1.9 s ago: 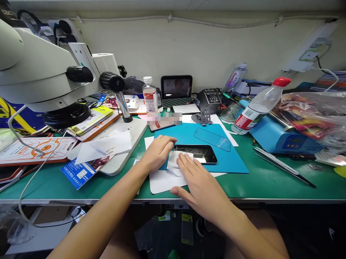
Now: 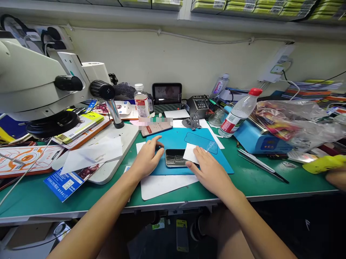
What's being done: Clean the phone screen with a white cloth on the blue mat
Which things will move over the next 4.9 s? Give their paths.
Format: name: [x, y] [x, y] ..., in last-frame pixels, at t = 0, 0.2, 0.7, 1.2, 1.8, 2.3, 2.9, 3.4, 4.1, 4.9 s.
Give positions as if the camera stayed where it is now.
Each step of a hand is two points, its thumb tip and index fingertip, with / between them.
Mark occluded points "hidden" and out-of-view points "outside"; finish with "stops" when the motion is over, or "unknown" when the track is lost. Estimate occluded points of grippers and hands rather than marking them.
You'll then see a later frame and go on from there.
white cleaning cloth: [191, 153] [197, 161] [193, 155] [178, 156] [164, 160] [166, 154] [192, 155] [192, 159] [178, 155] [164, 155]
left hand: [163, 147]/[164, 137] [162, 147]/[162, 134] [163, 148]/[166, 140] [154, 144]/[159, 137] [156, 147]/[162, 144] [157, 146]/[163, 146] [156, 143]/[161, 144] stops
right hand: [187, 166]/[192, 150] [190, 172]/[196, 154] [187, 170]/[195, 153] [167, 175]/[177, 150] [157, 186]/[165, 156] [155, 174]/[164, 150] [190, 165]/[193, 146] [184, 171]/[189, 148] [164, 168]/[174, 145] [150, 173]/[162, 149]

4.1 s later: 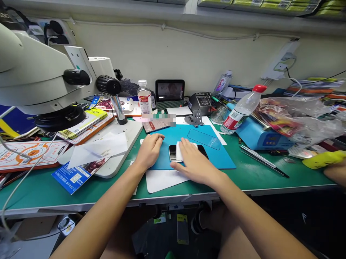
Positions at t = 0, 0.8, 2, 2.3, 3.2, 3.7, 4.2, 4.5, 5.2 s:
white cleaning cloth: [182, 150] [168, 151] [195, 152] [197, 151] [189, 150] [174, 149] [170, 153] [171, 151] [176, 157]
left hand: [160, 138]/[165, 139] [160, 138]/[165, 140] [178, 161]/[175, 145] [178, 162]/[175, 145] [177, 155]/[175, 144] [163, 138]/[167, 138] [158, 135]/[163, 138] [159, 135]/[164, 138] [164, 138]/[168, 142]
right hand: [168, 163]/[177, 141] [155, 168]/[166, 146] [186, 168]/[195, 145] [188, 167]/[196, 145] [178, 163]/[187, 141] [163, 167]/[173, 142] [155, 176]/[166, 148] [156, 165]/[168, 144] [162, 174]/[171, 149]

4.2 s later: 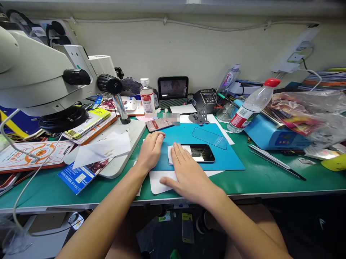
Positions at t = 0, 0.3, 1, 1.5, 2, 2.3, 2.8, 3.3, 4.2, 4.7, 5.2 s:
white cleaning cloth: [174, 154] [174, 151] [180, 158] [177, 157] [176, 151] [181, 160] [190, 156] [200, 152] [178, 152] [175, 154] [190, 159]
left hand: [161, 135]/[167, 138] [162, 135]/[168, 138] [168, 137]/[172, 142] [166, 136]/[171, 141] [166, 136]/[170, 142] [166, 136]/[171, 142] [167, 137]/[171, 143] [176, 145]/[174, 145] [169, 140]/[172, 139] [166, 140]/[171, 139] [168, 141]/[172, 142]
right hand: [159, 177]/[170, 148] [159, 166]/[172, 144] [165, 176]/[175, 149] [163, 174]/[174, 148] [165, 169]/[175, 145] [167, 182]/[175, 152] [179, 176]/[187, 148] [190, 169]/[200, 147] [167, 169]/[177, 145] [161, 172]/[172, 147] [177, 180]/[181, 150]

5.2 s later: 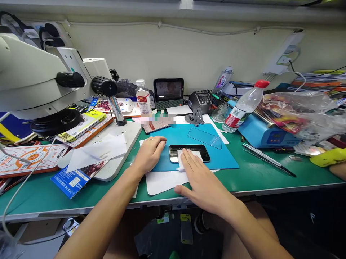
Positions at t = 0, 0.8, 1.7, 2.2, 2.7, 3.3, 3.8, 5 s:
white cleaning cloth: [185, 159] [196, 157] [164, 131] [169, 137] [164, 131] stops
clear glass screen protector: [205, 138] [205, 138] [205, 138] [205, 138] [201, 128] [192, 127] [198, 135] [191, 151]
left hand: [164, 141]/[168, 142] [164, 141]/[168, 143] [164, 130]/[166, 130] [171, 136]/[175, 134] [188, 142]/[183, 125] [193, 145]/[185, 127] [186, 149]/[187, 132] [185, 165]/[183, 144]
right hand: [173, 180]/[177, 150] [192, 166]/[190, 148] [206, 137]/[206, 122] [206, 142]/[205, 126] [204, 131]/[198, 116] [195, 129]/[197, 108] [220, 147]/[217, 116] [207, 160]/[201, 143]

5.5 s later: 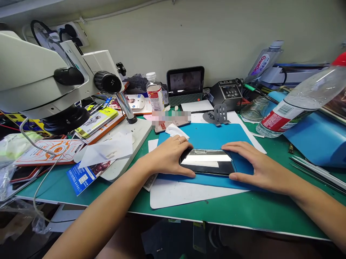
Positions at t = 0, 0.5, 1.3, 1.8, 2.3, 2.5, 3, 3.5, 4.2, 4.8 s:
left hand: [197, 177]/[195, 151] [199, 177]/[196, 152] [198, 178]/[196, 152] [181, 171]/[183, 145] [185, 173]/[186, 150] [186, 172]/[186, 151] stops
right hand: [230, 174]/[221, 149] [230, 179]/[221, 151] [229, 180]/[220, 151] [229, 175]/[220, 150] [229, 175]/[220, 150] [230, 176]/[219, 150] [229, 179]/[221, 151] [231, 182]/[219, 152] [231, 183]/[220, 153] [234, 187]/[220, 152]

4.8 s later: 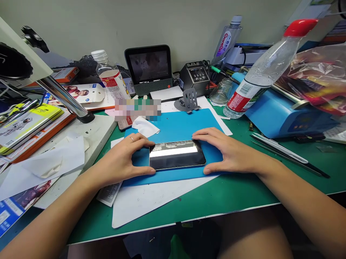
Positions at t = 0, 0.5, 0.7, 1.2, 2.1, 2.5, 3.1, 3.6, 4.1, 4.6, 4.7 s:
white cleaning cloth: [145, 127] [145, 127] [145, 127] [145, 127] [147, 124] [168, 125] [164, 130] [155, 134] [159, 133] [166, 128] [167, 122]
left hand: [155, 170]/[156, 146] [154, 174]/[156, 142] [154, 173]/[155, 142] [135, 132]/[136, 127] [137, 137]/[139, 126] [155, 124]/[155, 126] [162, 133]/[160, 134] [150, 126]/[154, 127] [154, 128]/[150, 136] [152, 126]/[151, 130] [148, 122]/[150, 124]
right hand: [204, 173]/[190, 139] [205, 170]/[192, 131] [203, 165]/[191, 132] [209, 152]/[192, 129] [148, 121]/[153, 126] [164, 119]/[168, 122] [161, 122]/[165, 124] [153, 145]/[147, 123] [154, 137]/[148, 128] [159, 127]/[158, 129] [166, 117]/[166, 121]

